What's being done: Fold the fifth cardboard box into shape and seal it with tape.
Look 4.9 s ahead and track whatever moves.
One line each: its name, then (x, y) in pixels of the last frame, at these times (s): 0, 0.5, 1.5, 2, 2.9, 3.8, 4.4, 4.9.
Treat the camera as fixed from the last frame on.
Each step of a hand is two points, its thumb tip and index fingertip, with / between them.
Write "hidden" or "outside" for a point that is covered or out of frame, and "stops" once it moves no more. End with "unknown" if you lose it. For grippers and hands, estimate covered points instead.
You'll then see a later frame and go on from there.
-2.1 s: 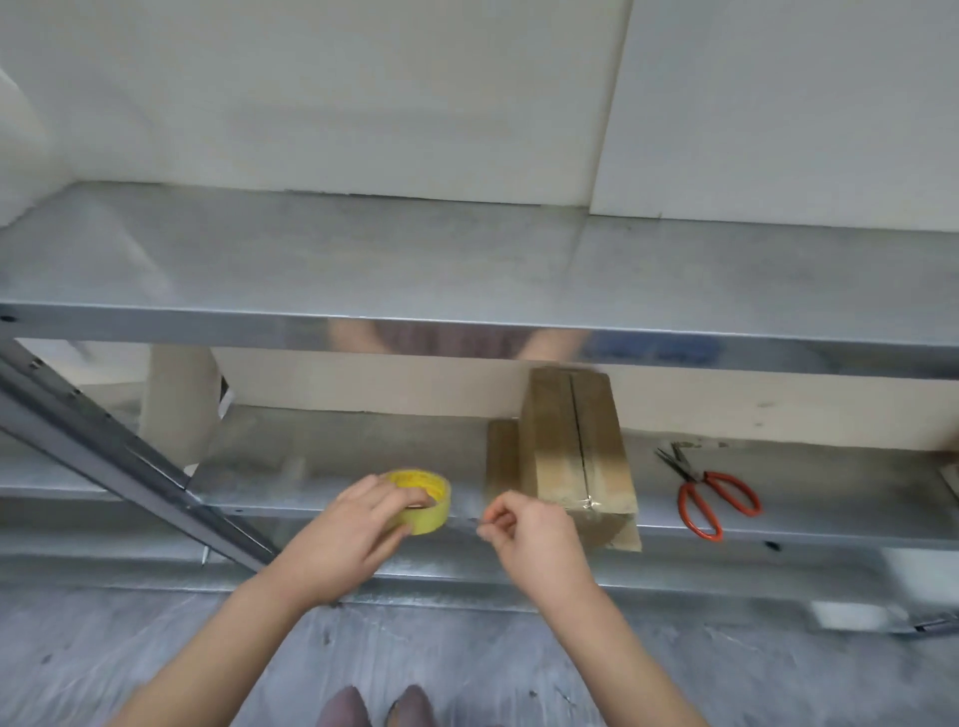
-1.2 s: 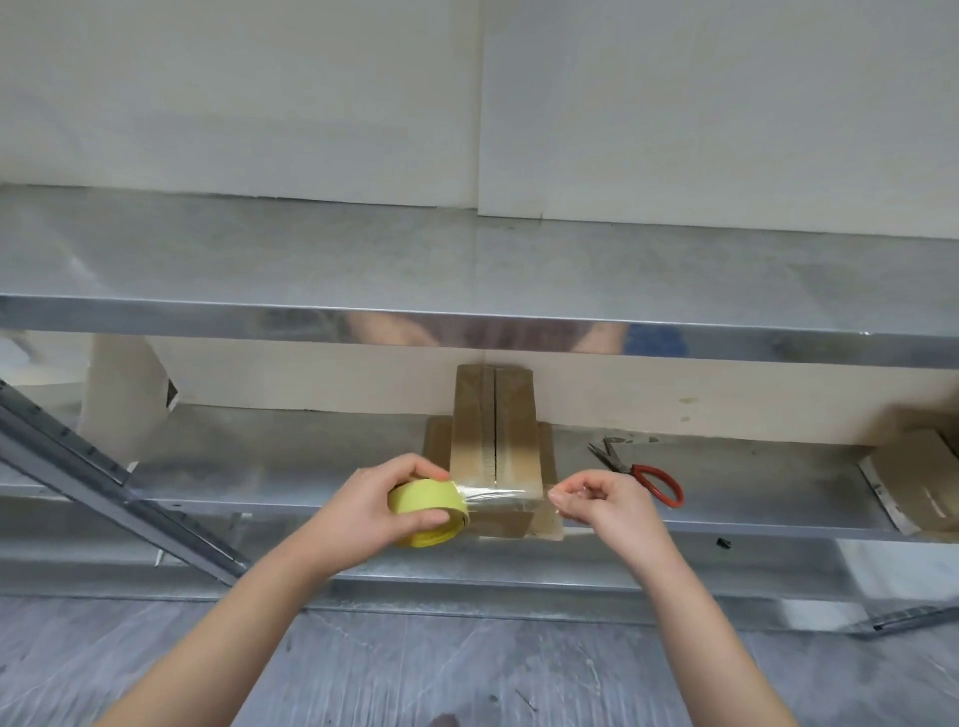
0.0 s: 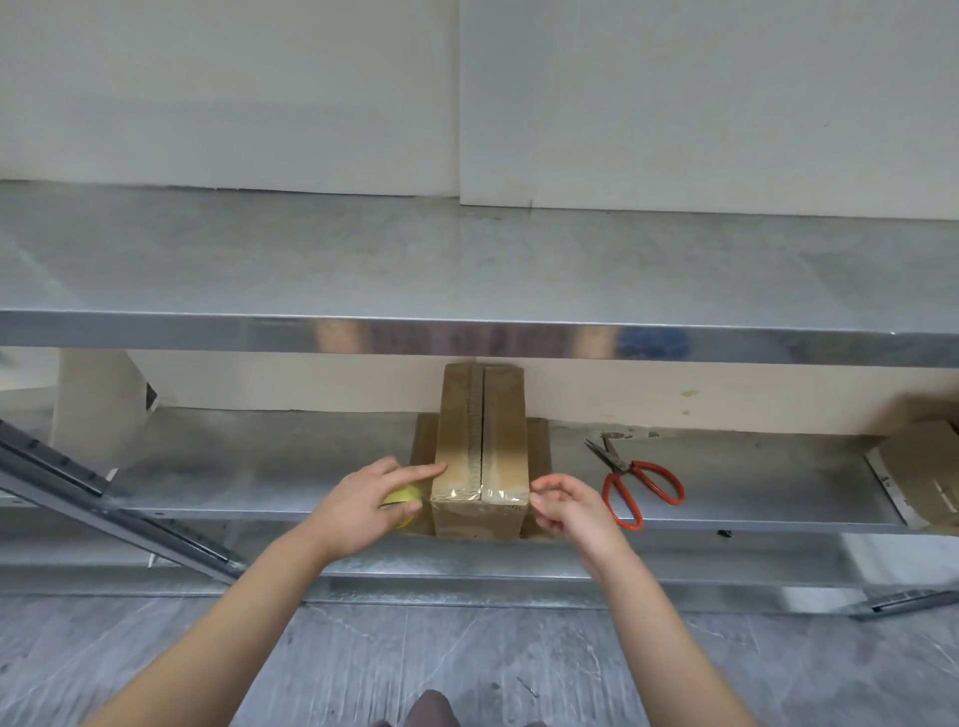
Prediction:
yellowish roll of clear tape: (397, 507) (399, 506) (367, 504) (379, 497) (374, 496) (360, 505) (365, 495) (375, 492)
red-handled scissors: (629, 477) (629, 477) (629, 477) (627, 477) (551, 599) (417, 579) (456, 588) (606, 540)
left hand: (421, 498)/(446, 460) (424, 497)/(447, 456) (393, 515)/(384, 494) (406, 503)/(394, 479) (395, 506)/(393, 479) (385, 514)/(386, 486) (384, 505)/(384, 482) (398, 499)/(392, 477)
right hand: (530, 501)/(529, 490) (502, 508)/(524, 451) (513, 492)/(512, 451) (627, 505)/(640, 477) (539, 625)/(564, 595) (400, 577)/(409, 598) (427, 606)/(470, 574) (597, 549)/(622, 535)

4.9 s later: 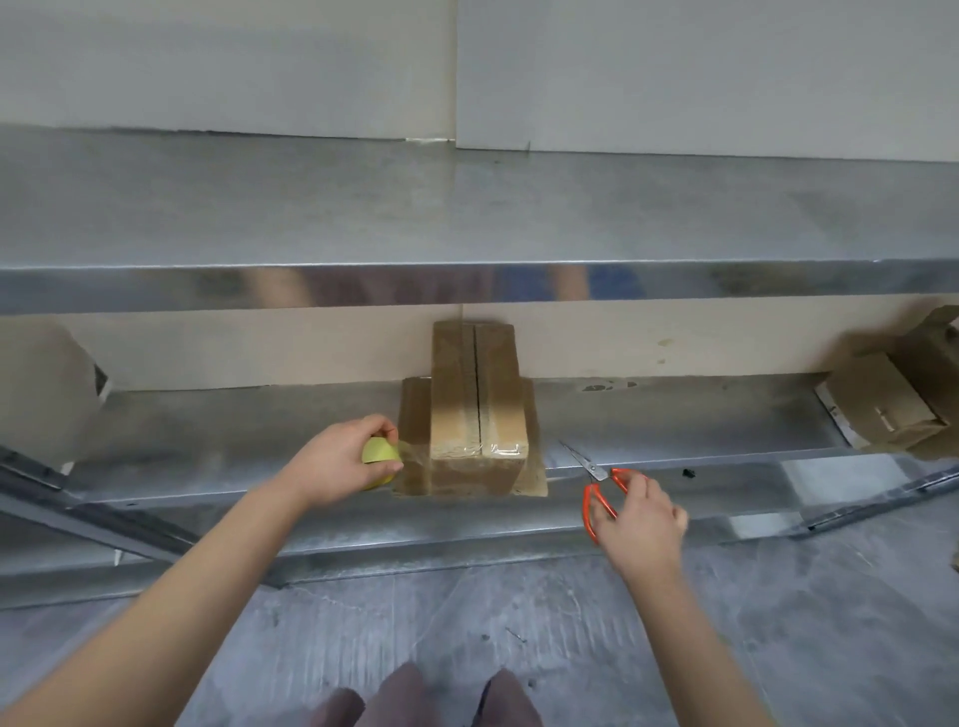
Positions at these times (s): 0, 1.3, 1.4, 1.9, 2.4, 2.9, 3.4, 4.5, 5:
yellowish roll of clear tape: (378, 459) (360, 454) (357, 461) (316, 464) (289, 472) (261, 456) (286, 446) stops
red-handled scissors: (601, 483) (583, 434) stops
left hand: (403, 463)/(393, 443) (382, 463)/(376, 444) (379, 471)/(374, 450) (343, 476)/(334, 452) (305, 472)/(318, 449) (275, 498)/(261, 481) (313, 477)/(306, 443) (430, 496)/(420, 443) (449, 472)/(429, 427)
right hand: (595, 490)/(616, 476) (470, 444)/(510, 396) (471, 443)/(510, 395) (475, 441)/(504, 396) (311, 472)/(324, 446) (297, 482)/(297, 484) (346, 457)/(345, 459) (454, 485)/(460, 442) (493, 474)/(499, 443)

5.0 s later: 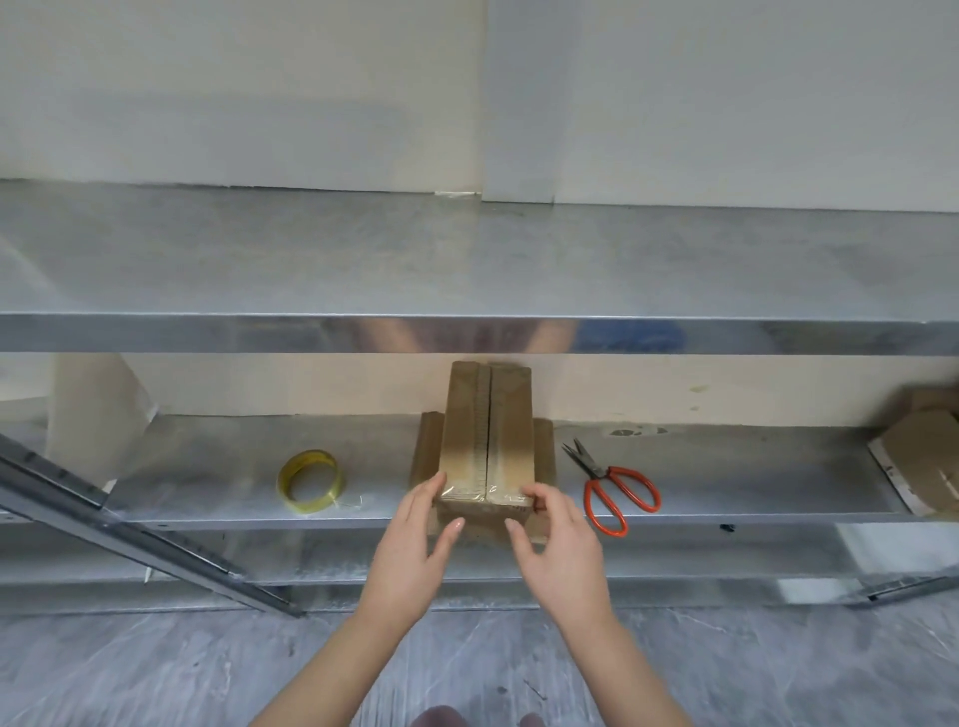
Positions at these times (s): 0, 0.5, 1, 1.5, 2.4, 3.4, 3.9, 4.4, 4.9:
brown cardboard box: (487, 445) (487, 445) (487, 445) (495, 447) (494, 464) (485, 511) (503, 532) (462, 483) (488, 464)
left hand: (462, 518)/(446, 468) (442, 521)/(455, 468) (434, 493)/(443, 463) (456, 505)/(455, 464) (467, 459)/(461, 372) (432, 498)/(401, 411) (420, 556)/(416, 451) (441, 555)/(392, 472) (483, 536)/(443, 461)
right hand: (509, 522)/(517, 491) (546, 526)/(526, 494) (530, 512)/(526, 489) (515, 514)/(536, 477) (508, 529)/(561, 508) (562, 516)/(580, 502) (572, 505)/(609, 459) (501, 477)/(532, 427) (494, 549)/(540, 444)

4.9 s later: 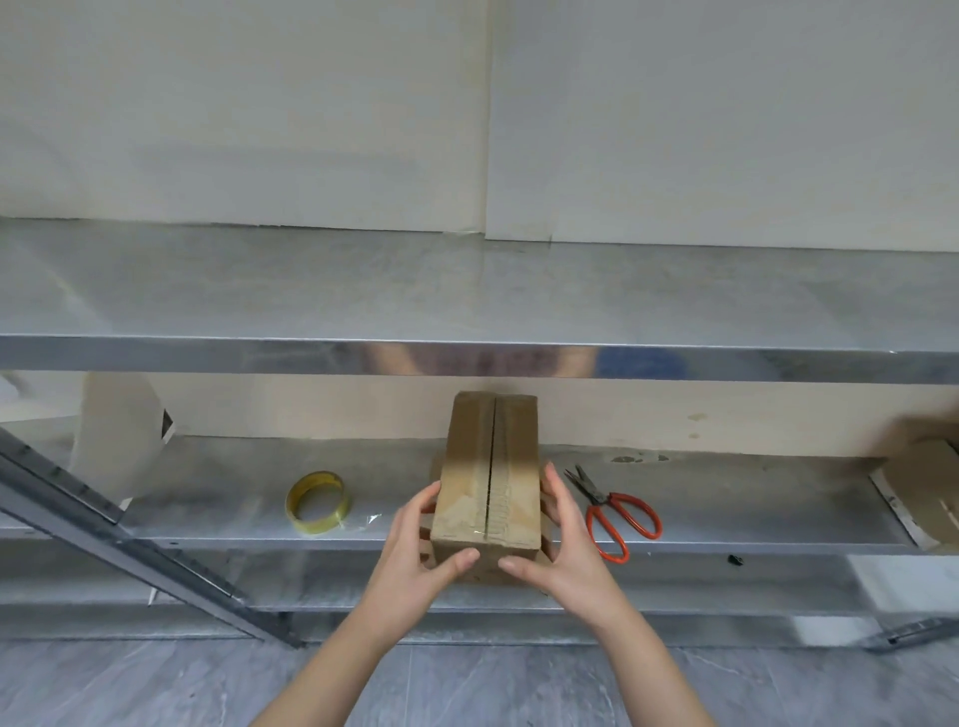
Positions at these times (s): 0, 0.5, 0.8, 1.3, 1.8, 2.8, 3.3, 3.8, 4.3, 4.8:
yellowish roll of clear tape: (318, 502) (318, 502) (318, 502) (318, 502) (305, 494) (267, 510) (346, 552) (430, 559) (425, 559) (424, 534)
left hand: (483, 553)/(445, 480) (476, 547)/(458, 473) (474, 536)/(455, 466) (377, 557)/(377, 496) (319, 539)/(320, 520) (283, 518)/(282, 505) (372, 564)/(371, 534) (454, 575)/(452, 532) (440, 544)/(445, 516) (442, 529)/(446, 475)
right hand: (493, 566)/(539, 466) (497, 549)/(532, 465) (501, 544)/(536, 471) (374, 535)/(375, 491) (371, 520)/(376, 513) (354, 518)/(355, 516) (450, 552)/(458, 558) (550, 549)/(564, 561) (562, 508)/(566, 517) (552, 514)/(551, 520)

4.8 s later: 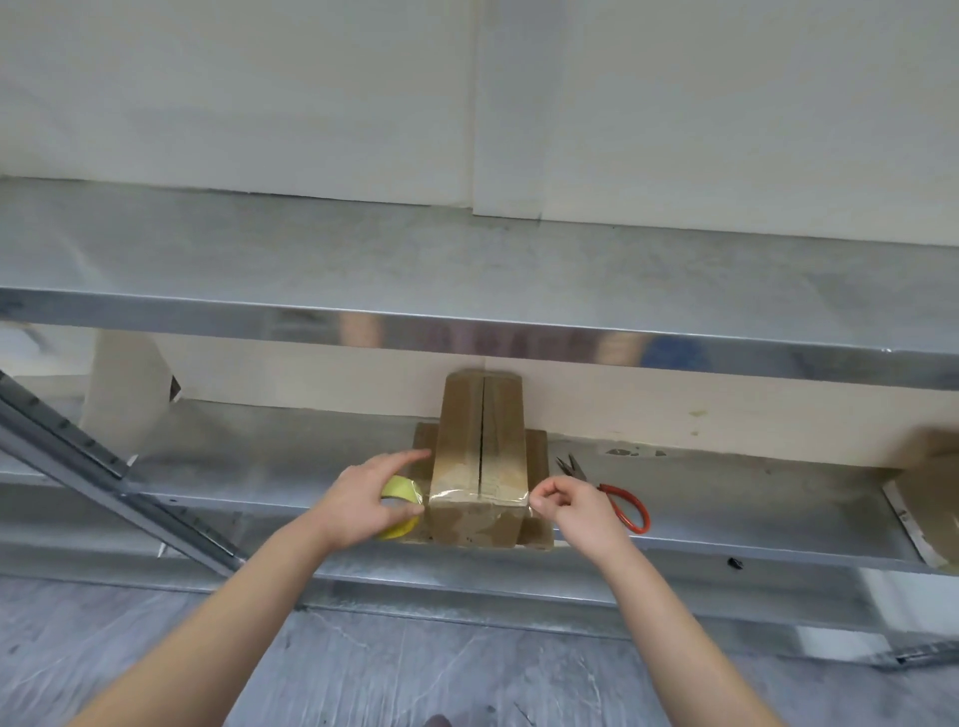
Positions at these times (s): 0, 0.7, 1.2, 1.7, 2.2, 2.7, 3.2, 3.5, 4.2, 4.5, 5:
yellowish roll of clear tape: (396, 507) (378, 487) (368, 477) (348, 476) (356, 478) (356, 479) (330, 485) (318, 485) (318, 473) (319, 471) (325, 480)
brown cardboard box: (481, 456) (481, 456) (464, 445) stops
red-handled scissors: (602, 496) (602, 496) (602, 496) (602, 496) (596, 503) (598, 504) (472, 601) (384, 579) (381, 559) (428, 591) (587, 536)
left hand: (420, 504)/(429, 452) (408, 487)/(416, 448) (401, 486)/(394, 464) (378, 489)/(370, 471) (383, 493)/(370, 471) (385, 484)/(372, 464) (370, 480)/(369, 467) (363, 477)/(358, 469) (359, 470)/(353, 461) (359, 468)/(355, 459) (361, 475)/(361, 465)
right hand: (532, 499)/(529, 504) (485, 488)/(504, 451) (477, 488)/(496, 455) (478, 487)/(498, 451) (601, 525)/(618, 500) (623, 542)/(622, 508) (450, 613)/(464, 605) (350, 583)/(366, 592) (353, 565)/(373, 572) (395, 606)/(436, 578) (567, 552)/(601, 536)

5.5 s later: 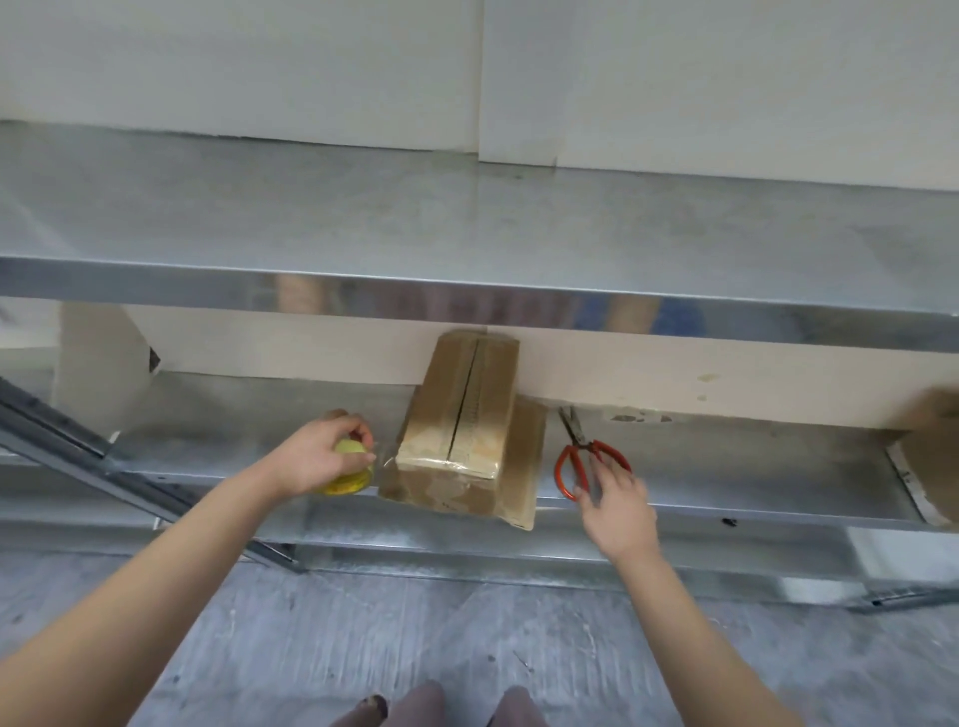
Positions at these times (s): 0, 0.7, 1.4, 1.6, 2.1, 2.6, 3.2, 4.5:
yellowish roll of clear tape: (346, 466) (338, 455) (305, 438) (309, 429) (292, 450) (261, 453) (277, 443) (245, 456)
left hand: (370, 458)/(371, 448) (379, 436)/(374, 436) (339, 426)/(340, 422) (333, 443)/(343, 422) (328, 475)/(340, 420) (280, 477)/(292, 444) (306, 479)/(309, 450) (405, 510)/(412, 444)
right hand: (578, 486)/(591, 451) (463, 455)/(495, 421) (459, 460)/(497, 428) (431, 455)/(457, 421) (343, 450)/(346, 455) (306, 472)/(308, 482) (343, 461)/(352, 470) (445, 512)/(463, 469)

